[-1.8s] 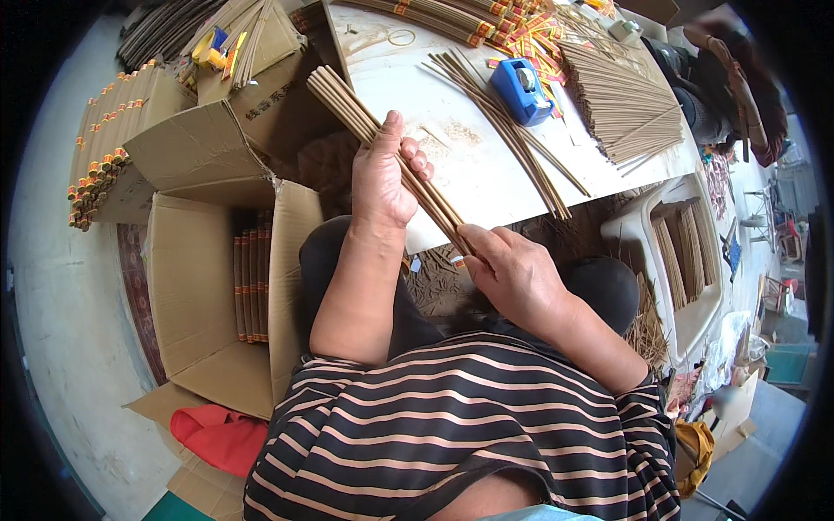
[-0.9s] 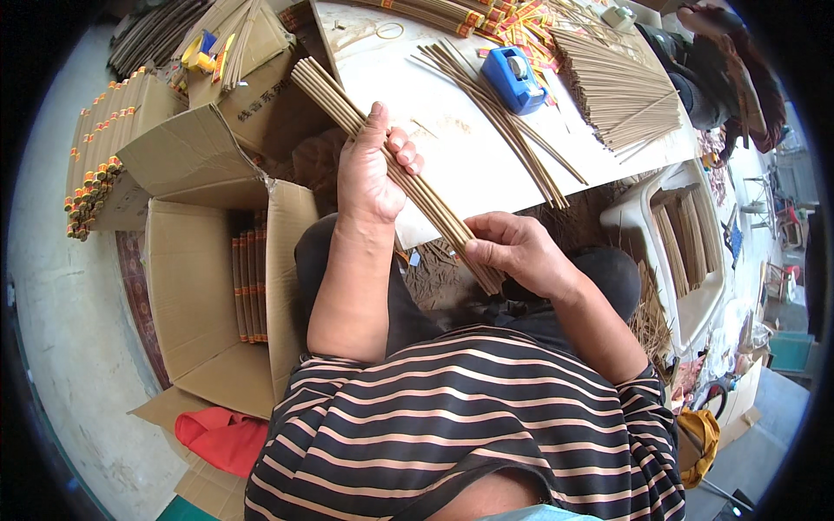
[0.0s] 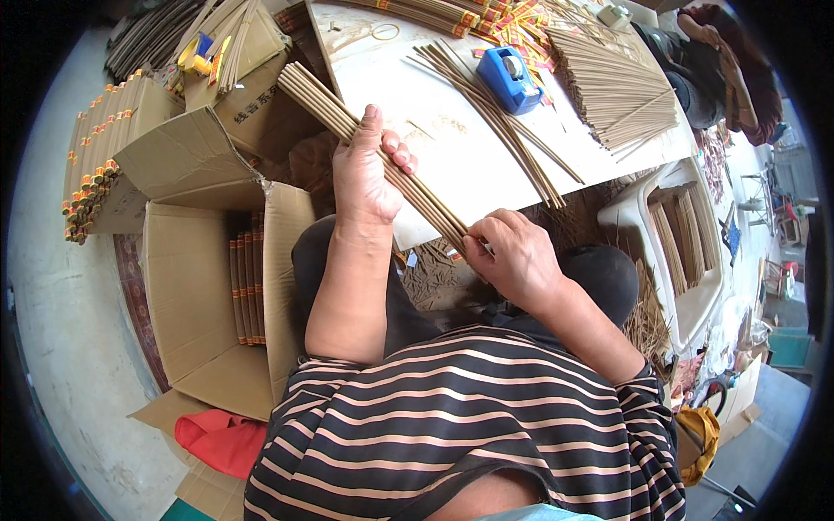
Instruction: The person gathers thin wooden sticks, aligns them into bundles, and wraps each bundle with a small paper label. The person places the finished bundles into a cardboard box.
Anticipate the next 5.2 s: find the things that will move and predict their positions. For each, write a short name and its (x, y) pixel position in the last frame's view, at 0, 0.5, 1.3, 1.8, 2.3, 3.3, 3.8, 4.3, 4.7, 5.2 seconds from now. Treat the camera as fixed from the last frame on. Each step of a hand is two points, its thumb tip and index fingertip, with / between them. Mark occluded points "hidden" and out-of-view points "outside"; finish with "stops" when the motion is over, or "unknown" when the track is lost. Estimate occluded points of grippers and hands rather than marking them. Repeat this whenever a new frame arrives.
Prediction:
bundle of thin wooden sticks: (388, 168) (395, 171) (382, 166) (387, 47) (451, 66) (386, 68) (434, 52) (437, 73) (402, 42) (403, 80)
left hand: (371, 106)/(377, 131) (369, 105)/(379, 132) (372, 106)/(374, 132) outside/(463, 21) (540, 67)/(509, 73) outside outside (527, 37)/(494, 48) outside (512, 50)/(480, 56)
right hand: (472, 240)/(481, 237) (473, 241)/(477, 239) (428, 260)/(445, 256) (421, 184)/(440, 165) (422, 150)/(430, 126) (435, 176)/(452, 173) (433, 158)/(450, 152) (422, 139)/(433, 133) (420, 169)/(431, 167) (419, 149)/(434, 133)

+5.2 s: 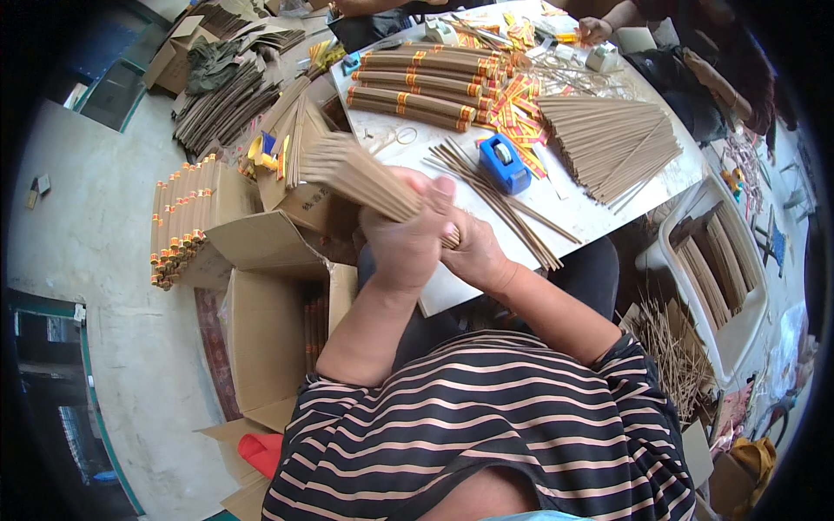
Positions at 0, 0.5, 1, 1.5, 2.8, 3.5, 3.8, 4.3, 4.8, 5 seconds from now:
bundle of thin wooden sticks: (397, 203) (433, 203) (398, 204) (383, 178) (489, 156) (510, 154) (502, 154) (508, 177) (441, 214) (428, 207)
left hand: (443, 180)/(425, 190) (461, 181)/(445, 195) (450, 185)/(430, 200) (401, 141)/(387, 160) (495, 228)/(490, 214) (500, 215)/(484, 197) (505, 236)/(500, 220) (494, 257)/(478, 225) (454, 262)/(444, 258) (449, 254)/(437, 251)
right hand: (426, 242)/(437, 228) (434, 239)/(438, 222) (431, 246)/(439, 239) (429, 260)/(442, 260) (427, 180)/(448, 186) (455, 151)/(476, 169) (451, 150)/(472, 167) (455, 171)/(480, 190) (554, 95)/(552, 101) (548, 168)/(560, 164)

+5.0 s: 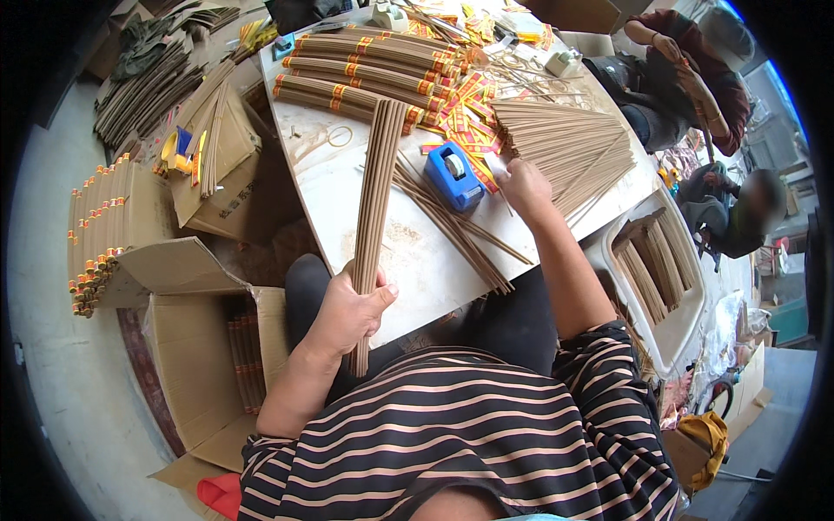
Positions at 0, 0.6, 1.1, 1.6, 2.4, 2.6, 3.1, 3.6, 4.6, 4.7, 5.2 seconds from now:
bundle of thin wooden sticks: (370, 232) (382, 227) (381, 241) (382, 242) (383, 251) (389, 256) (422, 293) (430, 291) (441, 314) (440, 318) (422, 265)
red and yellow paper label: (498, 168) (448, 245) (446, 276) (448, 295) (427, 306) (458, 306) (415, 311) (419, 312) (432, 326) (436, 325) (429, 247)
left hand: (396, 288)/(382, 283) (419, 266)/(412, 262) (426, 287)/(417, 279) (423, 283)/(419, 270) (421, 293)/(409, 292) (421, 306)/(407, 304) (438, 327)/(436, 312) (438, 333)/(435, 317) (432, 338)/(446, 338) (428, 331)/(449, 339) (413, 242)/(431, 289)
right hand: (497, 177)/(509, 173) (461, 244)/(464, 239) (463, 274)/(466, 270) (462, 311)/(458, 307) (439, 293)/(426, 283) (451, 287)/(443, 296) (422, 314)/(434, 322) (421, 323)/(435, 324) (436, 330)/(449, 338) (437, 330)/(451, 339) (427, 252)/(449, 267)

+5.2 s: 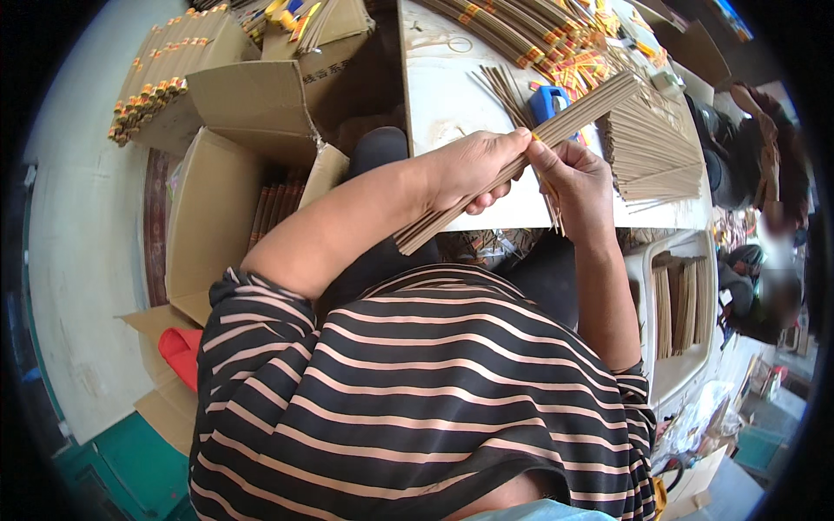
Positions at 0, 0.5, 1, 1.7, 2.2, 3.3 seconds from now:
bundle of thin wooden sticks: (521, 154) (516, 159) (518, 173) (511, 166) (521, 179) (555, 216)
red and yellow paper label: (534, 141) (525, 152) (518, 177) (507, 178) (519, 187) (540, 225)
left hand: (524, 129)/(520, 180) (512, 134)/(511, 183) (503, 157)/(504, 209) (498, 165)/(498, 201) (517, 191)/(499, 193) (537, 214)/(539, 251)
right hand: (533, 143)/(542, 169) (527, 155)/(535, 176) (519, 180)/(527, 200) (513, 177)/(534, 183) (518, 201)/(515, 195) (549, 258)/(524, 199)

